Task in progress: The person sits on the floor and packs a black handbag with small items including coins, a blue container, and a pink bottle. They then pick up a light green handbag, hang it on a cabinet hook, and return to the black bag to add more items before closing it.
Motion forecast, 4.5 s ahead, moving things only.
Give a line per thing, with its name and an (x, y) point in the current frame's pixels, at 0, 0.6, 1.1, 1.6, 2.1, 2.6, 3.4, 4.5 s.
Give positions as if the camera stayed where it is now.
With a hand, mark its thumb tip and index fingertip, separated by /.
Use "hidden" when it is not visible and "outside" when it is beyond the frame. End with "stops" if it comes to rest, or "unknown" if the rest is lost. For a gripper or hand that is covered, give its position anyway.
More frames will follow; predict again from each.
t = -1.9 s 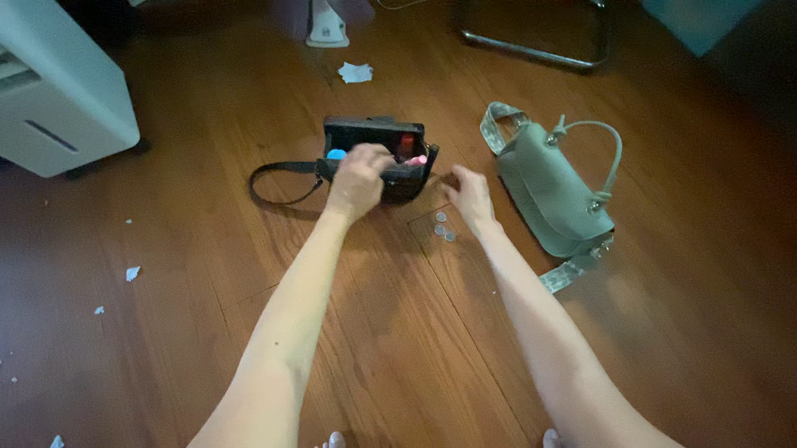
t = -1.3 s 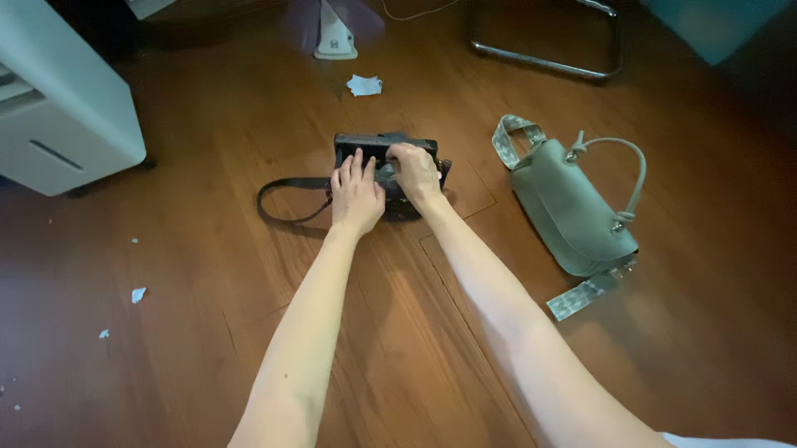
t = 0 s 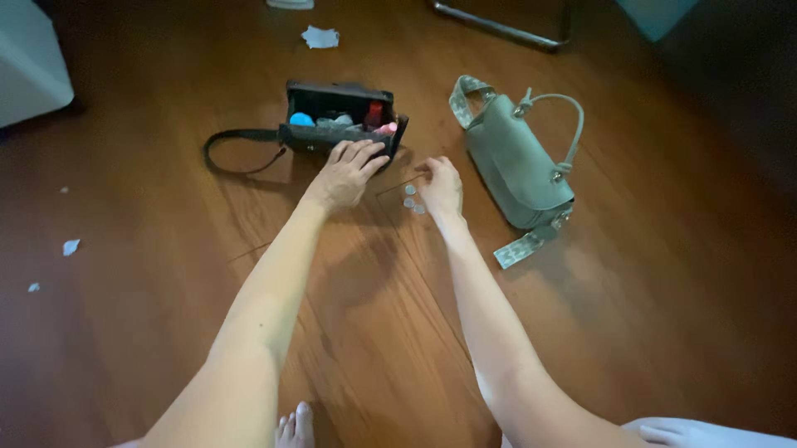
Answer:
left hand: (360, 180)/(382, 158) (368, 204)/(389, 187) (345, 183)/(365, 164) (309, 142)/(301, 103) (323, 160)/(317, 118) (322, 160)/(317, 118) (373, 190)/(389, 179) (348, 184)/(362, 170)
right hand: (426, 181)/(418, 167) (407, 207)/(415, 201) (410, 211)/(419, 204) (384, 130)/(391, 128) (336, 112)/(333, 108) (336, 103)/(334, 97) (400, 196)/(414, 193) (404, 194)/(414, 194)

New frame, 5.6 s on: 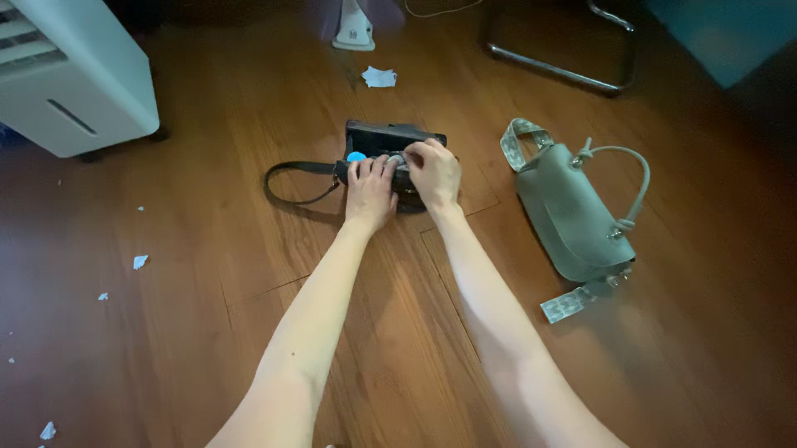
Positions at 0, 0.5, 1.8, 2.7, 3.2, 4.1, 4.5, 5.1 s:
black handbag: (394, 164) (395, 164) (397, 160) (401, 167) (398, 168) (409, 181) stops
left hand: (394, 196)/(394, 159) (392, 198)/(392, 159) (408, 217)/(427, 191) (391, 201)/(406, 167) (390, 194)/(389, 141) (406, 206)/(393, 153) (402, 212)/(400, 146) (405, 211)/(405, 159)
right hand: (407, 154)/(408, 151) (399, 147)/(396, 137) (453, 229)/(458, 224) (415, 148)/(413, 143) (405, 199)/(422, 131) (431, 204)/(457, 140) (436, 207)/(454, 158) (436, 187)/(445, 180)

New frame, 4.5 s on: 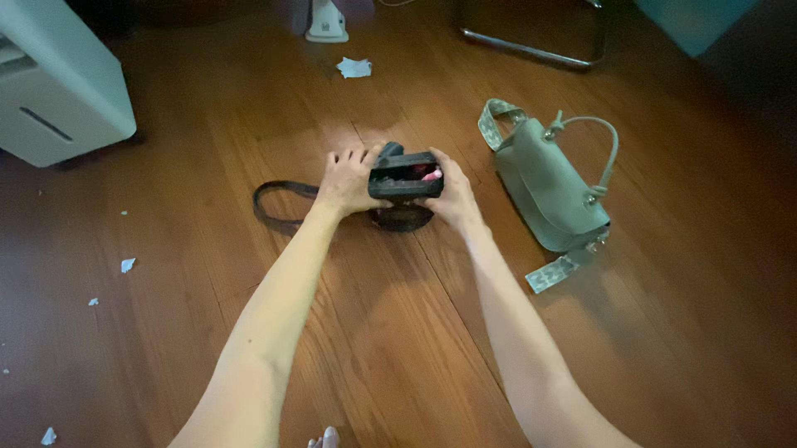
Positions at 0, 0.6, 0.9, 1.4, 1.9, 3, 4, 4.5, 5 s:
black handbag: (392, 180) (391, 182) (387, 186) (385, 189) (384, 192) (388, 188) (375, 186) stops
small pink bottle: (432, 175) (419, 181) (395, 173) (389, 176) hidden hidden hidden hidden hidden
left hand: (387, 210)/(379, 144) (390, 209)/(384, 158) (390, 209)/(384, 157) (390, 216)/(380, 152) (392, 214)/(379, 151) (387, 206)/(375, 170) (372, 204)/(358, 172) (376, 206)/(360, 173) (376, 202)/(363, 168)
right hand: (420, 202)/(433, 152) (418, 182)/(427, 174) (396, 175)/(393, 165) (390, 181)/(394, 175) (382, 180)/(383, 168) (402, 207)/(401, 165) (373, 203)/(388, 162) stops

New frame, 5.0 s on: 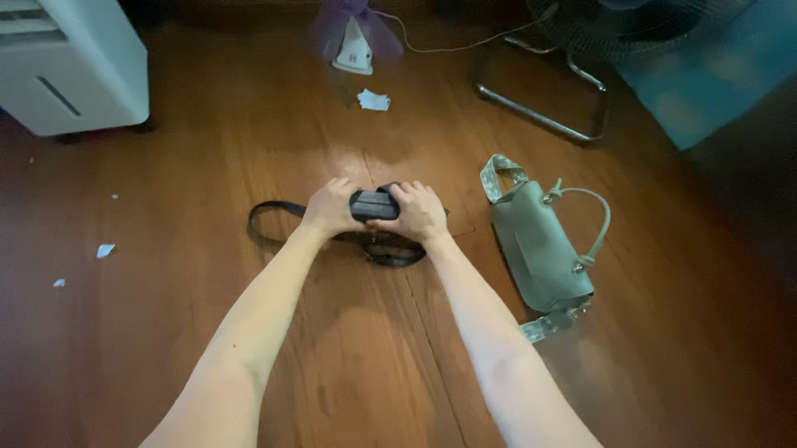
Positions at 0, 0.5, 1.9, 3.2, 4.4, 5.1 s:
right hand: (372, 224)/(390, 191) (370, 222)/(388, 191) (408, 169)/(410, 156) (380, 186)/(385, 178) (388, 244)/(385, 190) (394, 231)/(392, 204)

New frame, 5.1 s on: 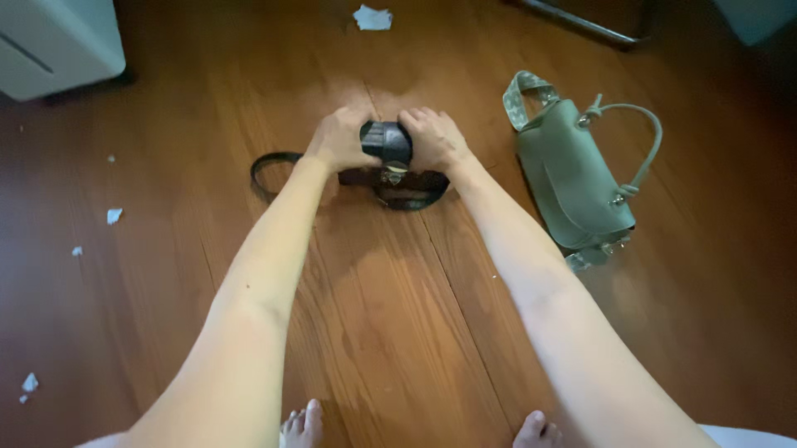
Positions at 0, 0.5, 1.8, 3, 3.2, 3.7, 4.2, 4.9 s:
black handbag: (386, 148) (389, 148) (396, 145) (402, 149) (402, 149) (399, 153) (399, 155) (410, 171)
left hand: (377, 163)/(374, 124) (372, 164)/(372, 123) (386, 177)/(386, 111) (385, 179)/(379, 120) (385, 176)/(380, 121) (381, 178)/(382, 125) (348, 180)/(333, 134) (474, 160)/(497, 145)
right hand: (410, 159)/(404, 128) (411, 168)/(402, 119) (416, 160)/(424, 126) (412, 164)/(423, 129) (409, 166)/(423, 133) (411, 172)/(415, 127) (426, 173)/(455, 124) (615, 151)/(630, 140)

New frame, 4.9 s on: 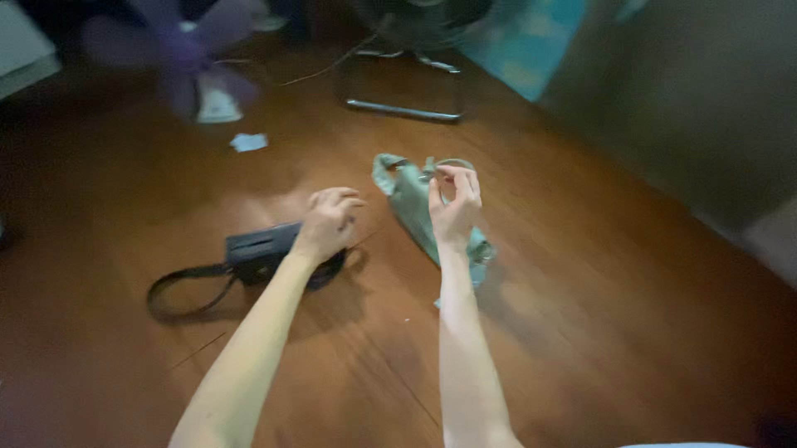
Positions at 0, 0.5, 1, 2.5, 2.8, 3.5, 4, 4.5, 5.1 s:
light green handbag: (423, 214) (423, 214) (441, 205) (389, 214) (382, 218) (403, 213) (423, 205) (446, 228) (428, 228)
left hand: (347, 219)/(359, 203) (367, 228)/(378, 215) (412, 240)/(414, 218) (374, 217)/(357, 199) (370, 228)/(356, 207) (398, 253)/(403, 225) (430, 268)/(435, 226) (432, 234)/(440, 209) (382, 209)/(383, 191)
right hand: (436, 182)/(441, 172) (422, 247)/(432, 249) (442, 238)/(459, 228) (439, 257)/(447, 260) (466, 247)/(461, 242) (388, 212)/(384, 174) (429, 215)/(461, 195) (445, 177)/(445, 177) (393, 199)/(399, 213)

